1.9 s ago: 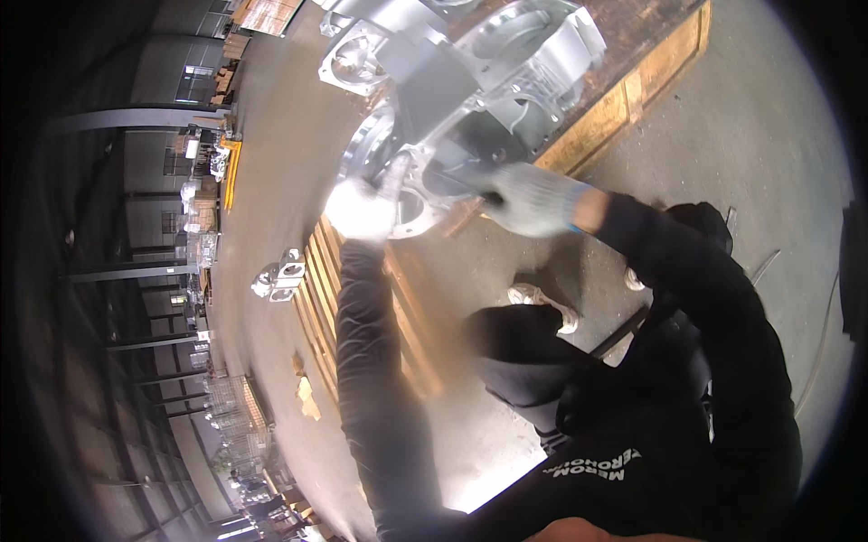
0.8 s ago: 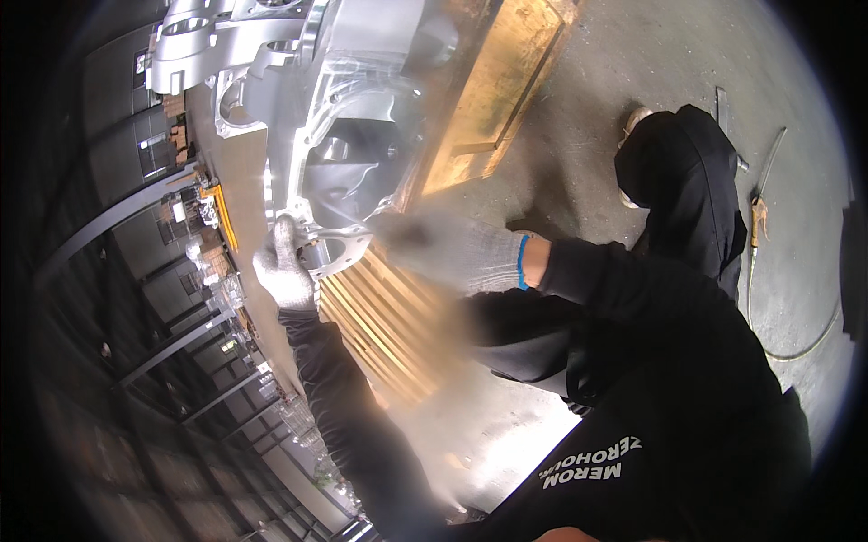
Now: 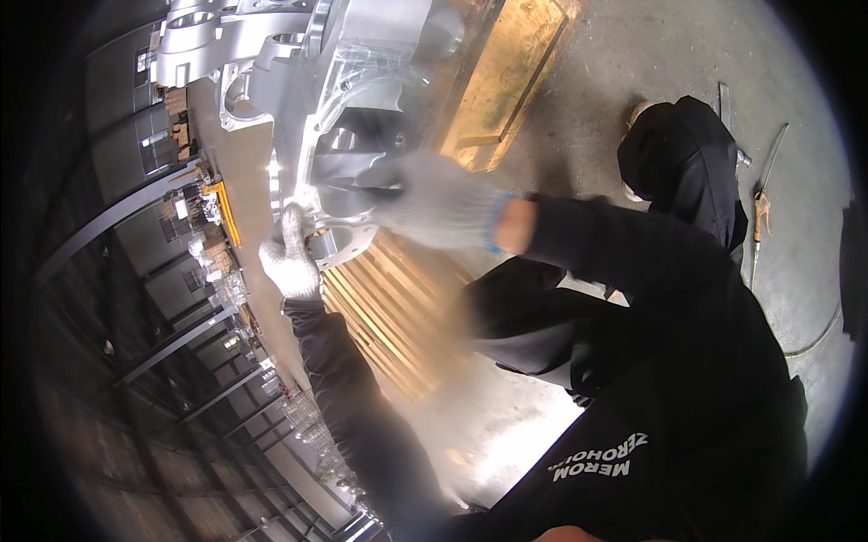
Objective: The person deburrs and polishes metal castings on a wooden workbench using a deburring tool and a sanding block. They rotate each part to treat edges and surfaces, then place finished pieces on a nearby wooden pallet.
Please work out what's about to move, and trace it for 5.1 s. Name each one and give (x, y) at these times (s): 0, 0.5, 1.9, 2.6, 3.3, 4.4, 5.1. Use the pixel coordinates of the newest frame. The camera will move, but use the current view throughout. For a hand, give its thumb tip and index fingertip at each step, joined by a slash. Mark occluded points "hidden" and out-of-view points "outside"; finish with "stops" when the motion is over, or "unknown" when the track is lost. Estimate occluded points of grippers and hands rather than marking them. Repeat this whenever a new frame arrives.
metal file with black and green handle: (353, 183) hidden (385, 176) (387, 207) (407, 221) (387, 206) (379, 198)
left hand: (291, 209)/(299, 211) (288, 211)/(305, 219) (356, 215)/(389, 181) (377, 208)/(400, 191) (392, 207)/(411, 199) (281, 234)/(268, 228) (410, 212)/(410, 192)
right hand: (366, 204)/(364, 198) (333, 200)/(331, 201) (370, 204)/(385, 195) (372, 224)/(374, 205) (383, 214)/(388, 232) (398, 220)/(397, 226) (391, 205)/(381, 207)

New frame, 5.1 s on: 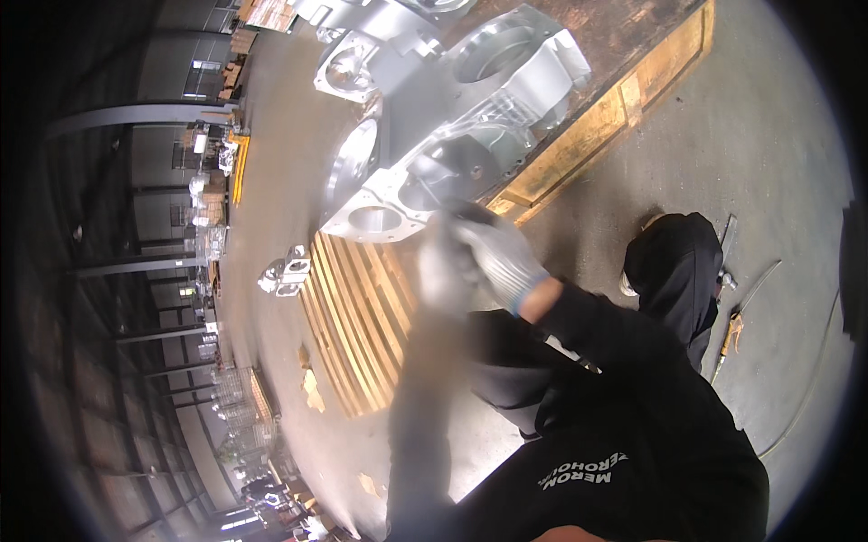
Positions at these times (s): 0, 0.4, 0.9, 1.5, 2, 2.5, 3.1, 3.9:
metal file with black and green handle: (445, 206) (460, 206) (463, 206) (468, 207) (441, 197) (457, 190) (444, 196) (468, 209)
left hand: (462, 229)/(464, 213) (451, 206)/(481, 215) (457, 209)/(497, 221) (453, 195)/(488, 205) (442, 193)/(481, 199) (462, 192)/(487, 192) (390, 173)/(373, 163) (376, 177)/(365, 164)
right hand: (462, 213)/(449, 212) (470, 216)/(457, 212) (480, 219)/(474, 220) (476, 221)/(465, 214) (451, 211)/(443, 201) (467, 209)/(459, 197) (456, 215)/(445, 196) (468, 215)/(462, 214)

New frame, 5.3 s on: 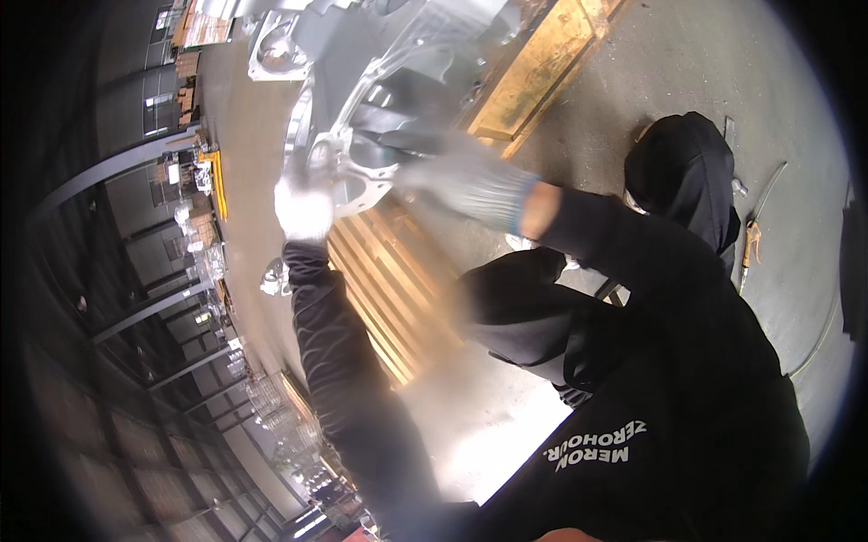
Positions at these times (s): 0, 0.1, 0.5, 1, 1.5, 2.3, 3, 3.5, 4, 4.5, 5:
silver metal casting with large round bores: (377, 75) (378, 76) (380, 76) (377, 74) (386, 75) (383, 101) (376, 106) (377, 95) stops
metal file with black and green handle: (391, 140) (404, 157) (382, 148) (434, 161) (466, 130) (397, 96) (438, 64) (493, 124) (592, 63) (537, 159) (387, 76)
left hand: (313, 147)/(321, 145) (317, 149)/(319, 149) (321, 152)/(314, 147) (328, 143)/(317, 139) (340, 143)/(331, 147) (351, 131)/(334, 146) (341, 131)/(326, 133) (354, 134)/(331, 122) (398, 157)/(376, 176) (409, 154)/(382, 181) (409, 155)/(371, 170)
right hand: (394, 176)/(388, 155) (389, 177)/(384, 152) (401, 178)/(405, 182) (450, 186)/(436, 182) (481, 164)/(469, 120) (399, 110)/(410, 115) (482, 84)/(467, 71) (583, 153)/(544, 134) (670, 95)/(633, 65) (623, 193)/(578, 154) (430, 63)/(420, 45)

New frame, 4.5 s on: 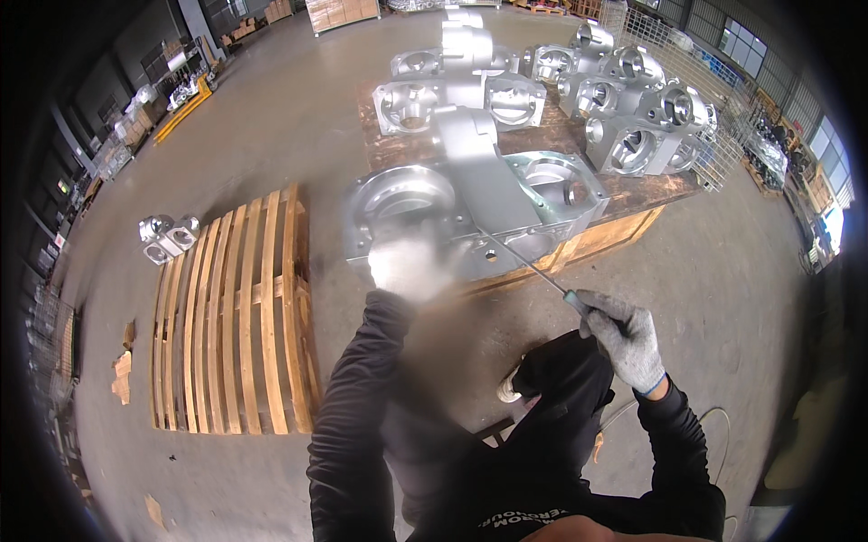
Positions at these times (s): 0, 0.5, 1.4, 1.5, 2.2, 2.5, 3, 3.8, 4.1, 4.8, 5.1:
silver metal casting with large round bores: (481, 203) (480, 204) (482, 210) (481, 208) (445, 200) (475, 205) (473, 201) (461, 191) (454, 198) (461, 191) (462, 196)
metal file with black and green handle: (559, 289) (503, 199) (638, 376) (616, 414) hidden hidden hidden hidden hidden hidden hidden
small blue-handled deburring tool: hidden hidden hidden hidden hidden hidden (592, 230) (467, 286) (474, 264) (426, 272) (467, 254)
left hand: (466, 245)/(426, 244) (467, 245)/(429, 232) (380, 261)/(378, 247) (370, 253)/(364, 244) (349, 252)/(349, 238) (387, 257)/(385, 242) (361, 229)/(353, 191) (375, 231)/(365, 205) stops
right hand: (593, 317)/(579, 295) (535, 215)/(528, 202) (644, 367)/(638, 371) (615, 408)/(607, 412) (559, 431)/(567, 428) (594, 413)/(600, 416) (583, 222)/(586, 221) (465, 295)/(470, 277) (468, 267)/(480, 264) (410, 273)/(420, 276) (455, 257)/(460, 243)

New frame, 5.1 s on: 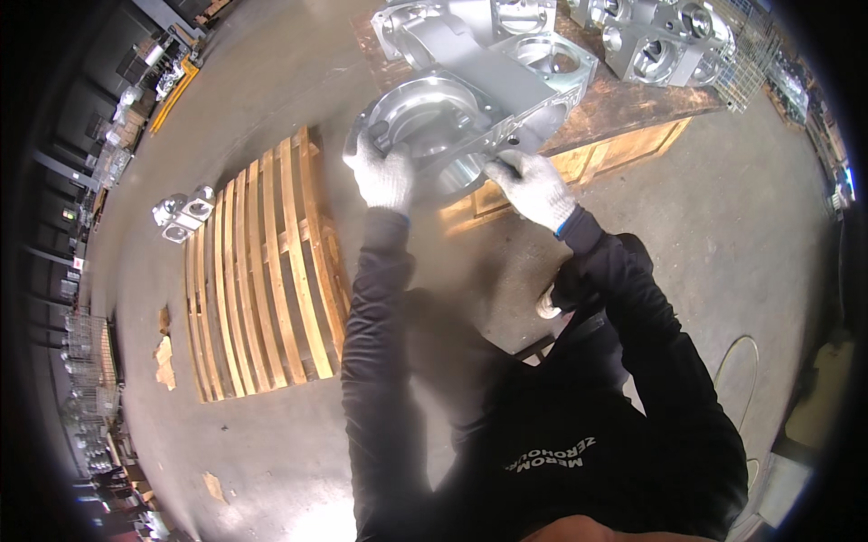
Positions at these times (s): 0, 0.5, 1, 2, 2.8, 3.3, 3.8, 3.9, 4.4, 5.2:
silver metal casting with large round bores: (486, 106) (491, 95) (493, 111) (492, 113) (501, 103) (502, 99) (502, 110) stops
small blue-handled deburring tool: (499, 163) (493, 177) (484, 61) (506, 116) (599, 62) (591, 62) (612, 79) (619, 88) (635, 112) (630, 116)
left hand: (398, 149)/(388, 131) (425, 130)/(407, 110) (457, 150)/(440, 137) (451, 151)/(432, 146) (439, 164)/(423, 149) (440, 163)/(423, 153) (428, 169)/(419, 150) (431, 167)/(421, 151) (443, 154)/(426, 150) (448, 156)/(433, 147)
right hand: (487, 166)/(490, 153) (491, 187)/(495, 168) (482, 68)/(488, 57) (507, 124)/(519, 114) (595, 65)/(594, 55) (591, 67)/(585, 56) (614, 86)/(605, 73) (625, 95)/(617, 83) (629, 114)/(632, 106) (625, 112)/(632, 112)

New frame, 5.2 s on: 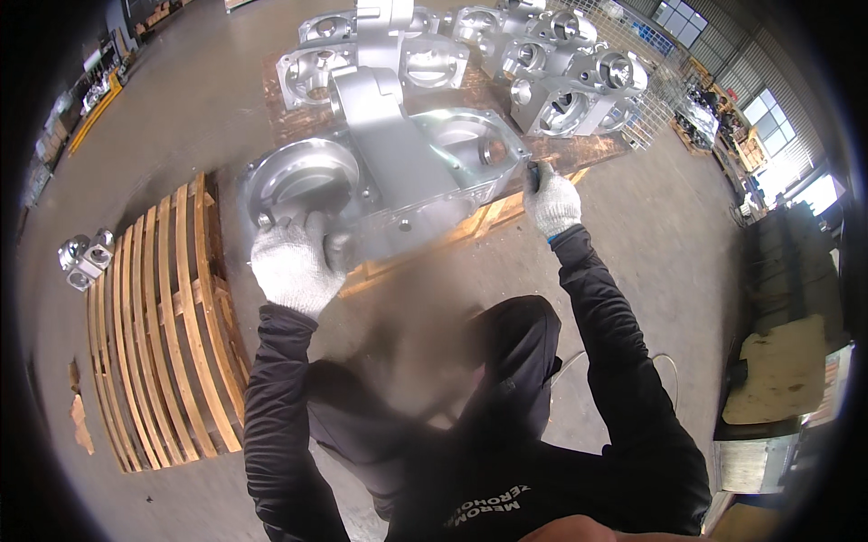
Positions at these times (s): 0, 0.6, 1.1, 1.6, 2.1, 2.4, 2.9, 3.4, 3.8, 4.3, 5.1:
silver metal casting with large round bores: (393, 176) (382, 178) (380, 182) (381, 184) (383, 181) (380, 181) (376, 182) (368, 188) (360, 197) (350, 201) (372, 202)
small blue-handled deburring tool: (533, 175) (526, 174) (506, 191) (466, 203) (471, 207) (467, 211) (430, 225) (401, 150) (264, 156) (259, 159) hidden
left hand: (335, 233)/(320, 223) (340, 227)/(323, 223) (345, 223)/(325, 222) (345, 222)/(324, 218) (346, 222)/(323, 222) (346, 220)/(324, 223) (351, 222)/(329, 222) (349, 220)/(330, 214) (356, 226)/(339, 209) (357, 225)/(337, 202) (362, 226)/(351, 207)
right hand: (528, 171)/(535, 170) (522, 177)/(531, 169) (502, 191)/(512, 187) (459, 209)/(470, 205) (456, 206)/(471, 194) (455, 209)/(464, 194) (418, 222)/(434, 216) (385, 160)/(400, 149) (271, 160)/(276, 149) (265, 167)/(276, 150) (271, 192)/(270, 180)

